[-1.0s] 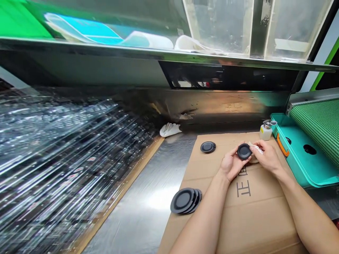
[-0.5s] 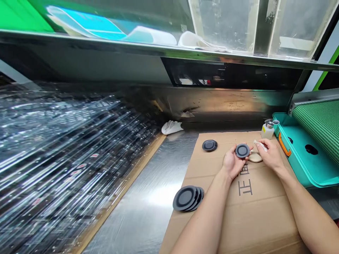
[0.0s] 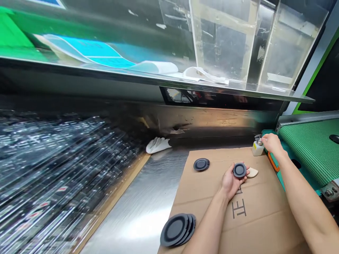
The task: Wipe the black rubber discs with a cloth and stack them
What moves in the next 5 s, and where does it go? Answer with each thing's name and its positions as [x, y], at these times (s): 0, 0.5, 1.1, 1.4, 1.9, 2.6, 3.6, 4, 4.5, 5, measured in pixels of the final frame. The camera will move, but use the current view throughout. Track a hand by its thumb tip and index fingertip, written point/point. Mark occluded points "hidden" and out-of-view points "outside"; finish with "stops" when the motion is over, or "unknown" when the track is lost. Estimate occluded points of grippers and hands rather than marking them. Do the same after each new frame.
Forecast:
small white cloth: [261, 140] [254, 146] [243, 170] [243, 171] [237, 165] hidden [242, 167] [239, 169] hidden hidden
left hand: [235, 163]/[242, 163] [230, 160]/[238, 159] [231, 161]/[239, 162] [233, 161]/[240, 163] [232, 161]/[237, 164] [233, 162]/[238, 165] [231, 163]/[239, 165] [228, 164]/[238, 163] [233, 164]/[241, 166] [235, 164]/[240, 165]
right hand: [264, 140]/[262, 141] [255, 149]/[253, 149] [243, 168]/[241, 168] [242, 169]/[240, 169] [238, 166]/[236, 168] [239, 169]/[238, 173] [244, 168]/[242, 169] [241, 171]/[240, 171] [237, 171]/[237, 174] [241, 167]/[239, 170]

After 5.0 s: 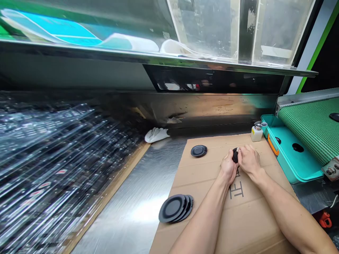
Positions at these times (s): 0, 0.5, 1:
left hand: [231, 149]/[237, 150] [230, 151]/[235, 150] [224, 150]/[233, 148]
right hand: [237, 152]/[236, 155] [235, 157]/[235, 160] [248, 145]/[246, 147]

